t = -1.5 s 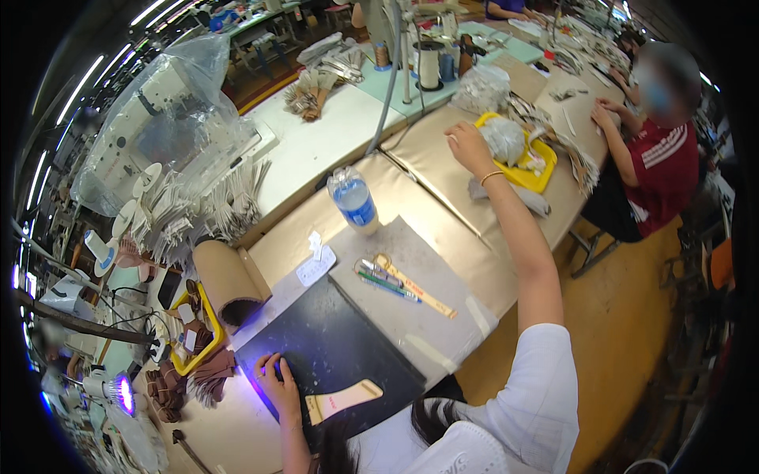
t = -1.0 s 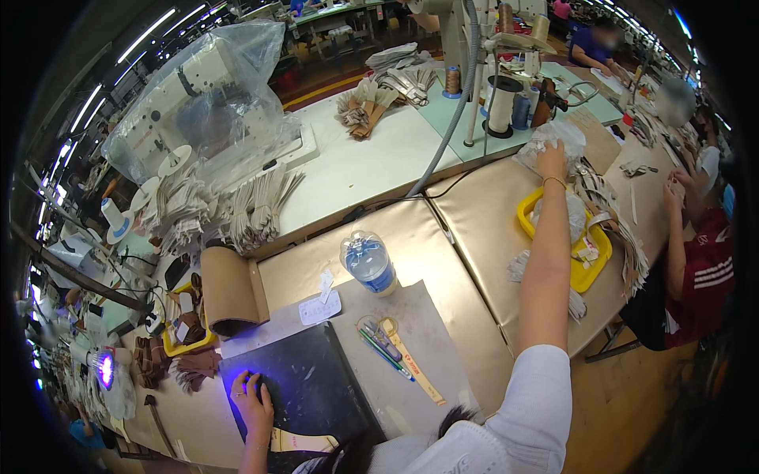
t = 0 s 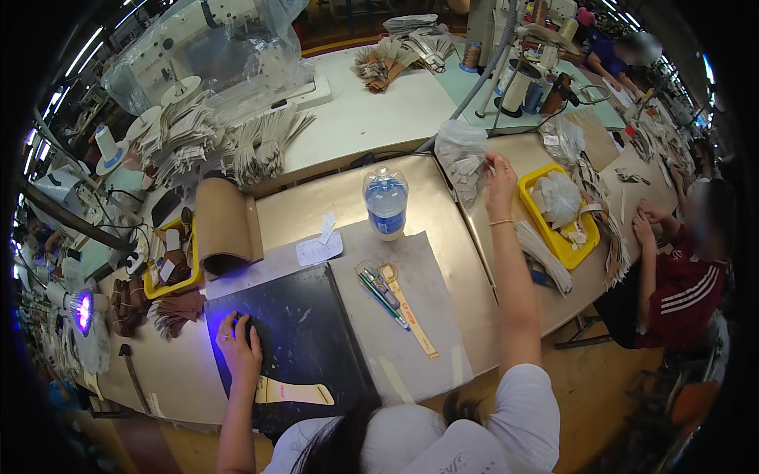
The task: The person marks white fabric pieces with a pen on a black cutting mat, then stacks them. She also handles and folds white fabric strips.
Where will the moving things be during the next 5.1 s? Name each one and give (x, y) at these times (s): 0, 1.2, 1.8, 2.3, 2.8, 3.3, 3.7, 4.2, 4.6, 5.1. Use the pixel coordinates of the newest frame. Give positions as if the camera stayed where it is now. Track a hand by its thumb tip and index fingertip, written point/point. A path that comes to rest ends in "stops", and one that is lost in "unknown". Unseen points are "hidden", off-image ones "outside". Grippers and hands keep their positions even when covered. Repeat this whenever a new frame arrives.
clear plastic bag of small tabs: (463, 160) (442, 138) (435, 135) stops
clump of small beige tabs: hidden hidden hidden (476, 76) (299, 269) (313, 279) (308, 252) (297, 253) stops
left hand: (252, 331)/(245, 318) (257, 330)/(249, 317) (258, 329)/(249, 317) (260, 326)/(251, 313) (266, 323)/(256, 312) (271, 326)/(259, 313) (271, 326)/(260, 313) (271, 327)/(260, 314) (264, 327)/(255, 315) (307, 402)/(298, 372)
right hand: (498, 156)/(489, 152) (446, 118)/(447, 108) (477, 94)/(476, 94) (482, 59)/(479, 59) (302, 244)/(304, 241) (314, 269)/(314, 257) (312, 249)/(307, 239) (316, 236)/(316, 219) (505, 236)/(508, 224) (558, 253)/(570, 237)

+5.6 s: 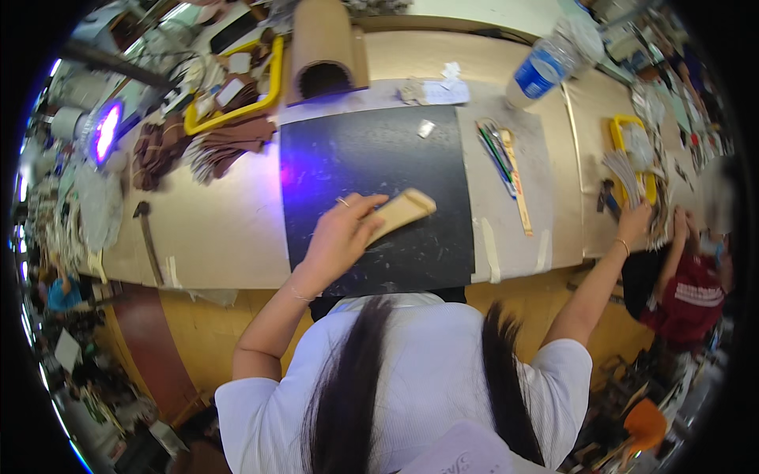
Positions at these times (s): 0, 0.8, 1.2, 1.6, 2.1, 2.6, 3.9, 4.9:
flared cream pattern template: (394, 214) (489, 191) stops
bundle of white fabric strips: (625, 181) (500, 150) (325, 194) (317, 208) (324, 203) (326, 205) (222, 178) (359, 204)
yellow rubber band: hidden (506, 175) hidden hidden hidden hidden (387, 214) hidden
left hand: (385, 224)/(384, 201) (477, 180)/(468, 148) (375, 158)/(378, 145) (359, 149)/(379, 144) (360, 151)/(360, 134) (357, 152)/(367, 138) (190, 184)/(216, 157) (371, 240)/(375, 190)
right hand: (628, 198)/(641, 196) (498, 186)/(521, 170) (378, 190)/(382, 177) (374, 179)/(383, 173) (385, 183)/(372, 174) (383, 185)/(371, 178) (397, 215)/(402, 211) outside/(617, 456)

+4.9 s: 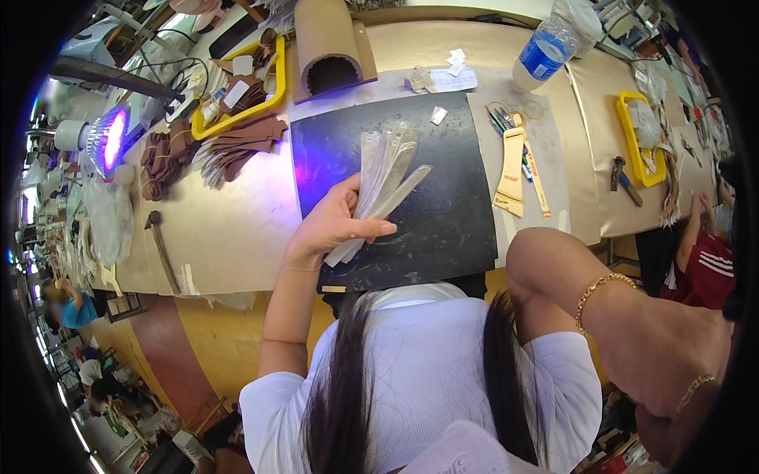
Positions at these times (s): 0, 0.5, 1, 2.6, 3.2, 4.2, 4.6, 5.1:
bundle of white fabric strips: (377, 196) (385, 197) (373, 199) (391, 208) (388, 191) (379, 163) (378, 169) (349, 178)
left hand: (394, 230)/(393, 180) (400, 242)/(399, 180) (376, 251)/(393, 195) (402, 258)/(409, 203) (410, 225)/(400, 178) (385, 199)/(385, 141) (389, 197)/(395, 156) (349, 184)/(352, 143)

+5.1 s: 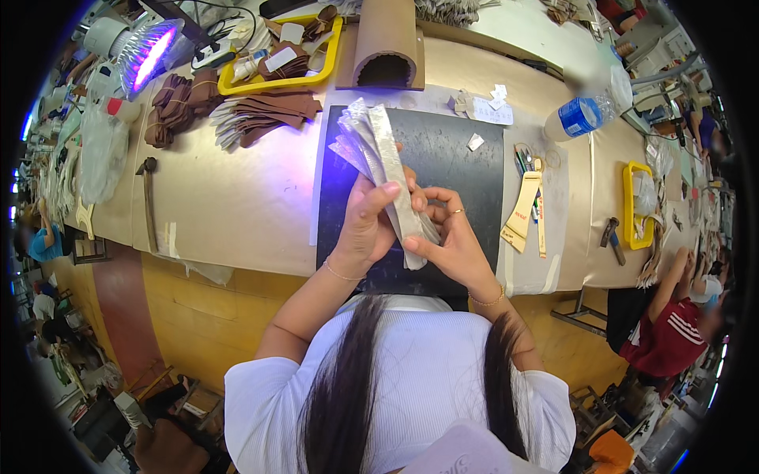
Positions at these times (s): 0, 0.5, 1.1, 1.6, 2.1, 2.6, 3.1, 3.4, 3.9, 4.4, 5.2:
bundle of white fabric strips: (385, 178) (380, 182) (382, 188) (392, 191) (417, 194) (417, 194) (415, 197) (422, 197) (428, 178) (411, 185) (417, 175)
left hand: (394, 185)/(398, 145) (369, 191)/(383, 140) (337, 168)/(344, 157) (376, 205)/(382, 162) (395, 205)/(399, 184) (395, 206)/(402, 186) (389, 208)/(398, 184) (396, 211)/(406, 185) (418, 200)/(421, 171) (407, 196)/(412, 172) (396, 148)/(409, 122)
right hand: (401, 243)/(418, 194) (398, 238)/(412, 201) (422, 198)/(421, 179) (415, 206)/(416, 184) (423, 212)/(433, 170) (425, 211)/(428, 177) (427, 212)/(428, 176) (425, 212)/(432, 171) (425, 203)/(435, 174) (427, 206)/(437, 174) (418, 209)/(428, 183)

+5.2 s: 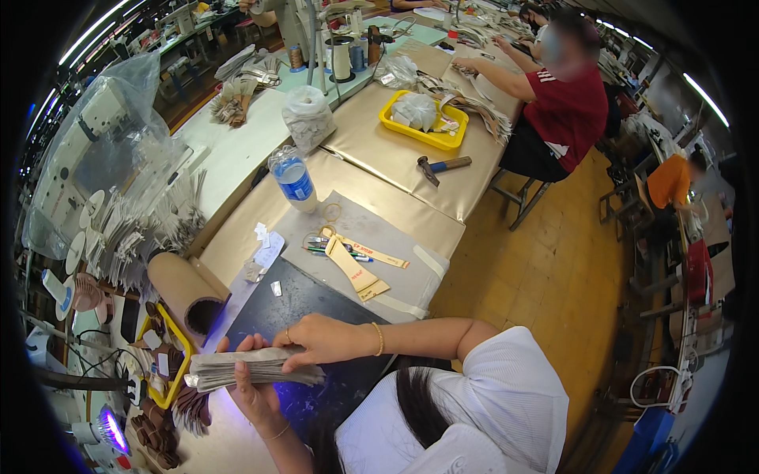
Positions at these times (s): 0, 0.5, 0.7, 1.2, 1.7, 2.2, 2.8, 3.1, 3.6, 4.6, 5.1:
small white adhesive tab: (276, 288) (276, 288) (276, 288) (276, 288) (276, 288) (276, 288) (276, 288) (279, 289) (282, 284) (277, 351) (291, 366)
bundle of white fabric strips: (253, 369) (231, 378) (295, 362) (302, 361) (281, 359) (237, 368) (280, 360) (266, 382) stops
left hand: (236, 364)/(229, 340) (257, 387)/(244, 368) (299, 379)/(288, 366) (312, 371)/(301, 359) (306, 361)/(294, 355) (258, 371)/(247, 361) (300, 356)/(291, 347) (296, 350)/(284, 340) (286, 281)/(281, 281) (281, 344)/(287, 343) (268, 362)/(275, 356)
right hand: (286, 372)/(278, 350) (297, 369)/(281, 343) (306, 370)/(287, 345) (328, 353)/(311, 333) (335, 339)/(318, 319) (327, 346)/(312, 331) (290, 285)/(281, 274) (289, 285)/(284, 277) (294, 285)/(288, 270) (310, 341)/(298, 343) (321, 360)/(315, 355)

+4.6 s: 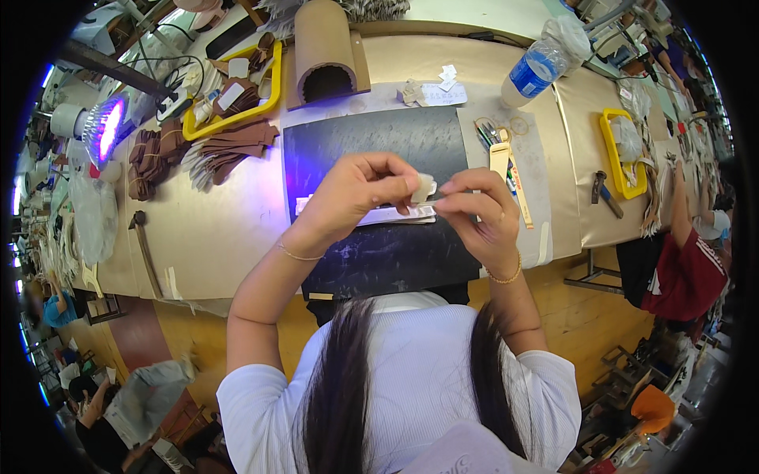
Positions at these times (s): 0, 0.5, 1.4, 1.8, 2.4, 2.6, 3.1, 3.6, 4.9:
small white adhesive tab: (423, 190) (437, 223) (420, 212) (421, 221) (421, 222) (428, 223) (432, 226) (430, 219) hidden
left hand: (411, 182)/(413, 186) (381, 186)/(392, 186) (404, 209)/(417, 215) (403, 210)/(417, 222) (411, 215)/(424, 227) (413, 211)/(425, 235) (414, 214)/(433, 229) (412, 205)/(422, 216) (379, 250)/(377, 246)
right hand: (436, 206)/(436, 200) (438, 236)/(452, 230) (428, 218)/(430, 199) (423, 231)/(423, 210) (427, 232)/(422, 221) (424, 236)/(421, 229) (426, 234)/(427, 233) (436, 228)/(455, 230) (398, 212)/(401, 191)

